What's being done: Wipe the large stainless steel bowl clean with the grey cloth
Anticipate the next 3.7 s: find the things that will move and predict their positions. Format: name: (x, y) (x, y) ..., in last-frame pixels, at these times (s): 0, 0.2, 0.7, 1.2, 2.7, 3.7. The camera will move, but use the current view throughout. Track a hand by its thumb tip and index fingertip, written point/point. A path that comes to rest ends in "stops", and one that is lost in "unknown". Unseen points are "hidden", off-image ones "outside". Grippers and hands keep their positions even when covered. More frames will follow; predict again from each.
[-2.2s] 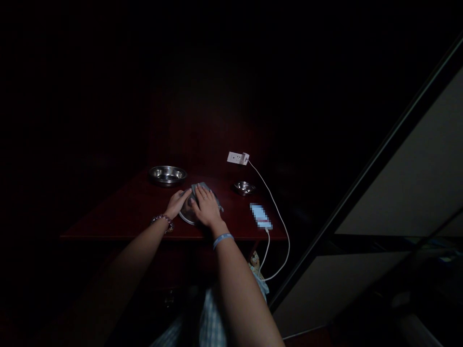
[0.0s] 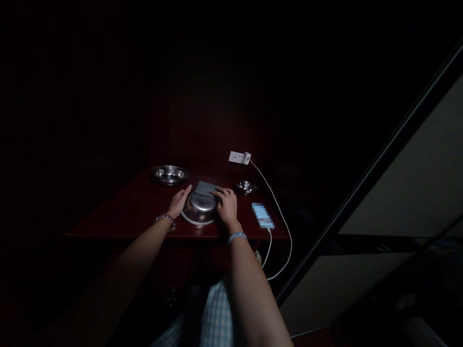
right hand: (221, 200)/(210, 192) (222, 198)/(213, 194) (214, 191)/(218, 190) (215, 197)/(215, 188) (213, 194)/(214, 188) (207, 199)/(215, 188)

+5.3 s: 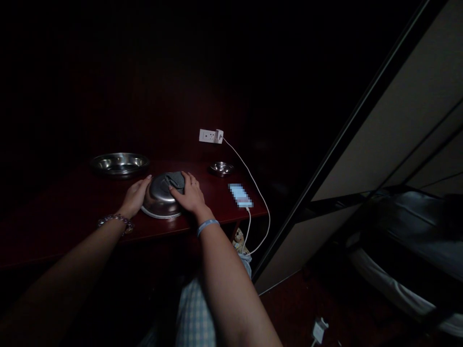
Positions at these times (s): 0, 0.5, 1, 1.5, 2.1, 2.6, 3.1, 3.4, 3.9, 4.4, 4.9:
grey cloth: (176, 181) (175, 181) (176, 179) (176, 180) (188, 177) (178, 181) stops
right hand: (169, 186)/(182, 171) (167, 187)/(183, 169) (178, 182)/(183, 172) (170, 187)/(183, 171) (190, 178)/(190, 169) (170, 190)/(185, 166) (172, 188)/(187, 167) (175, 186)/(188, 166) (171, 187)/(187, 167) (185, 177)/(185, 170) (180, 181)/(178, 172)

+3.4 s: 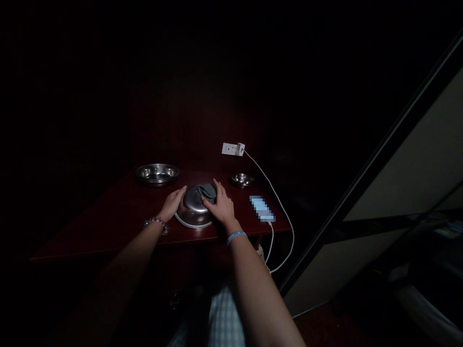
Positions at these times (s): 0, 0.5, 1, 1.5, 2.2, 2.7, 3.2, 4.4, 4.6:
right hand: (202, 197)/(214, 179) (200, 198)/(213, 180) (212, 190)/(211, 183) (207, 193)/(205, 184) (207, 196)/(206, 185) (204, 197)/(202, 186) (208, 195)/(203, 185) (203, 199)/(201, 190) (200, 202)/(200, 190)

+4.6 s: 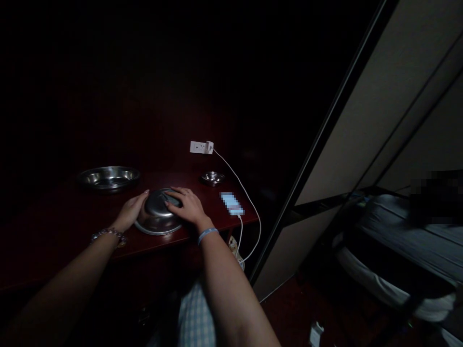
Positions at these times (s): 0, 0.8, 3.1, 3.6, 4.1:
grey cloth: (171, 198) (172, 195) (178, 193) (189, 192) (196, 190)
right hand: (165, 204)/(164, 192) (181, 185)/(178, 177) (180, 191)/(181, 185) (195, 189)/(190, 187) (201, 185)/(188, 192)

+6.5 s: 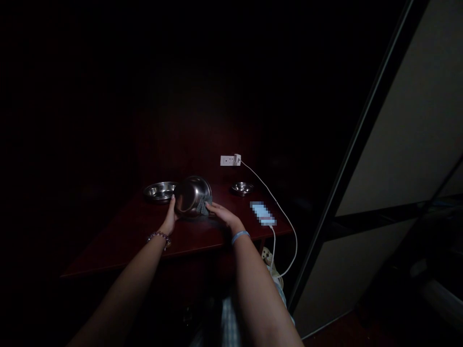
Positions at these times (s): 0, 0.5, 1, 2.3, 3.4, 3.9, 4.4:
large stainless steel bowl: (192, 197) (193, 201) (194, 205) (194, 202) (199, 207) (198, 195) (191, 197)
grey cloth: (205, 205) (205, 207) (211, 200) (208, 199) (216, 195) (212, 195) (201, 202)
right hand: (204, 203)/(200, 203) (206, 203)/(202, 206) (211, 198)/(207, 200) (207, 197)/(203, 195) (216, 193)/(209, 194) (211, 193)/(207, 189) (200, 200)/(196, 198)

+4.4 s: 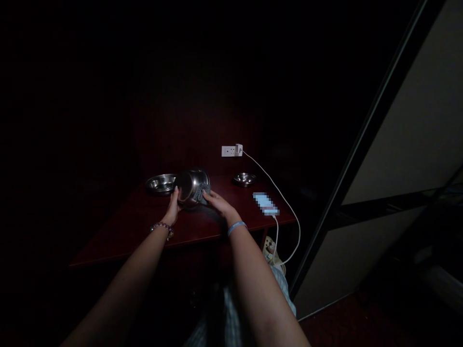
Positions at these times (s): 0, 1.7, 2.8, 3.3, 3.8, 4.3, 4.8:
large stainless steel bowl: (192, 189) (194, 190) (199, 193) (194, 186) (194, 191) (198, 200) (201, 188)
grey cloth: (203, 193) (209, 188) (216, 185) (206, 188) (208, 190) (214, 187) (217, 183)
right hand: (202, 191)/(197, 189) (209, 184)/(203, 185) (217, 180)/(210, 181) (205, 183)/(199, 187) (208, 185)/(201, 191) (214, 180)/(208, 186) (218, 179)/(212, 178)

